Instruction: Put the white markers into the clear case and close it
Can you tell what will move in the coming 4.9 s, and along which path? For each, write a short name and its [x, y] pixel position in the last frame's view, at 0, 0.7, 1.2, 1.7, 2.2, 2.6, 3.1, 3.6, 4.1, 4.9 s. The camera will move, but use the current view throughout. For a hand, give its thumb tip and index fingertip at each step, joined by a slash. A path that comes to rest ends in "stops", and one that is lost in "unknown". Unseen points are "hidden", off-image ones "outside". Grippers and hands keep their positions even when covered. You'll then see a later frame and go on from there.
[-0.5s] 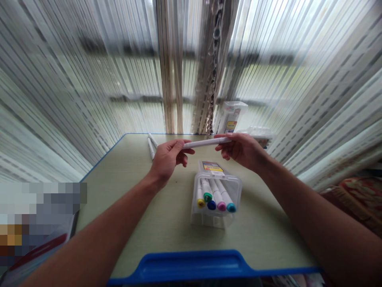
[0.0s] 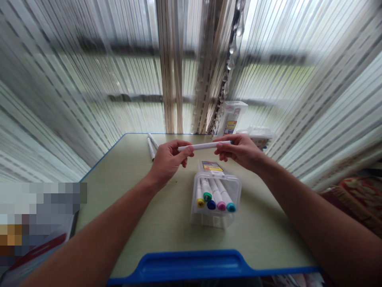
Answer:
left hand: [196, 148]/[193, 147] [184, 140]/[190, 141] [192, 144]/[193, 144] [197, 149]/[194, 149] [187, 142]/[192, 143] [182, 142]/[190, 142] [196, 149]/[194, 148] [194, 147]/[194, 147] [184, 142]/[190, 142] [194, 148]/[193, 147]
right hand: [217, 146]/[213, 143] [225, 137]/[214, 137] [224, 141]/[216, 140] [217, 146]/[213, 145] [222, 136]/[213, 139] [228, 138]/[214, 138] [219, 143]/[214, 141] [217, 145]/[214, 144] [222, 140]/[213, 140] [218, 143]/[214, 143]

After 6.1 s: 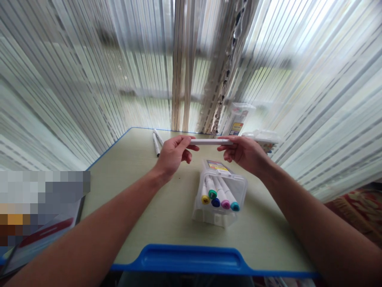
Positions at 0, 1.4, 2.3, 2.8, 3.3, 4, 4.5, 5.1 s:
left hand: [193, 136]/[196, 139] [200, 143]/[199, 144] [192, 136]/[198, 140] [196, 138]/[197, 145] [187, 137]/[195, 140] [198, 142]/[199, 145] [194, 136]/[198, 144] [198, 139]/[198, 142]
right hand: [228, 138]/[219, 138] [223, 142]/[220, 143] [231, 138]/[220, 137] [221, 140]/[215, 143] [225, 138]/[218, 139] [221, 141]/[219, 144] [225, 137]/[219, 140] [230, 129]/[222, 141]

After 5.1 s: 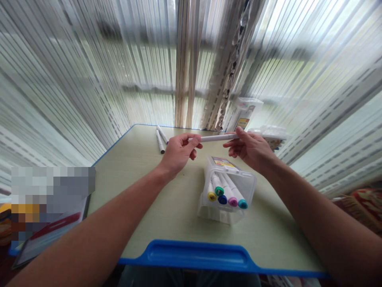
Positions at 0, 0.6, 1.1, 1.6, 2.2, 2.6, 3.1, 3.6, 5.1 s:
left hand: [203, 136]/[203, 140] [201, 134]/[200, 146] [202, 135]/[201, 141] [203, 134]/[200, 146] [214, 144]/[209, 136] [218, 144]/[218, 137] [206, 139]/[212, 137] [207, 149]/[205, 146] [203, 151]/[206, 148]
right hand: [236, 126]/[228, 139] [231, 134]/[226, 139] [233, 131]/[228, 141] [231, 133]/[230, 138] [229, 135]/[228, 138] [228, 136]/[226, 139] [232, 133]/[231, 136] [235, 131]/[236, 133] [231, 134]/[236, 135]

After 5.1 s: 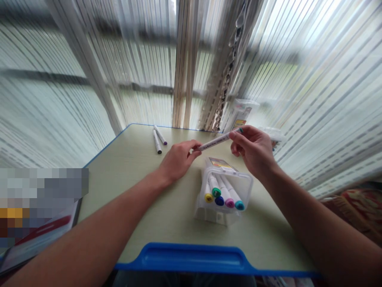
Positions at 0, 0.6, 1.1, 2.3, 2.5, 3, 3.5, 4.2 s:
white marker with dark teal end: [218, 140] [216, 141] [217, 141] [210, 147] [210, 147] [214, 143] stops
right hand: [228, 135]/[233, 136] [225, 141]/[227, 132] [227, 139]/[229, 133] [216, 156]/[218, 141] [217, 156]/[218, 141] [221, 145]/[225, 137] [224, 140]/[228, 137] [223, 141]/[228, 137]

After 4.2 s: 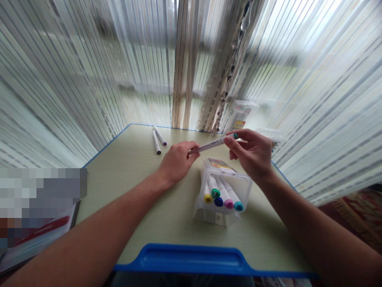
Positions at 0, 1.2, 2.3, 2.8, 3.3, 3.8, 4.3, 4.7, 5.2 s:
white marker with dark teal end: [215, 143] [213, 147] [215, 148] [275, 128] [264, 223] [227, 194] [222, 190] [221, 186] [221, 186]
left hand: [199, 154]/[201, 151] [197, 154]/[201, 151] [197, 150]/[204, 146] [195, 151]/[196, 140] [196, 152]/[198, 144] [193, 153]/[196, 145] [193, 153]/[196, 145] [193, 154]/[197, 147] [192, 160]/[196, 156]
right hand: [223, 142]/[227, 138] [216, 153]/[221, 145] [215, 152]/[217, 142] [295, 129]/[311, 116] [318, 286]/[302, 257] [237, 209]/[230, 197] [233, 210]/[225, 189] [257, 228]/[243, 212] [63, 198]/[63, 181]

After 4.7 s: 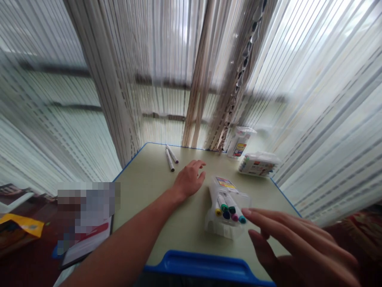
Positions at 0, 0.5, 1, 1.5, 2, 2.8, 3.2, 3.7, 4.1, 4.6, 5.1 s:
white marker with black end: [169, 160] [169, 160] [169, 160] [167, 156] [147, 146] [222, 167] [223, 171] [226, 169] [226, 170] [225, 165] [226, 169]
left hand: [204, 172]/[206, 166] [203, 177]/[206, 173] [203, 177]/[205, 172] [202, 178]/[205, 173] [206, 172]/[207, 170] [214, 166]/[212, 166] [219, 172]/[215, 171] [217, 170]/[217, 169] [218, 169]/[217, 169] [209, 162]/[214, 163] [221, 172]/[218, 170]
right hand: [256, 233]/[246, 220] [111, 206]/[108, 193] [134, 172]/[137, 163] [169, 164]/[166, 165] [170, 141]/[169, 143] [241, 168]/[239, 168] [236, 174]/[234, 171] [239, 172]/[237, 169] [240, 171]/[236, 169] [247, 167]/[238, 166] [239, 173]/[237, 170]

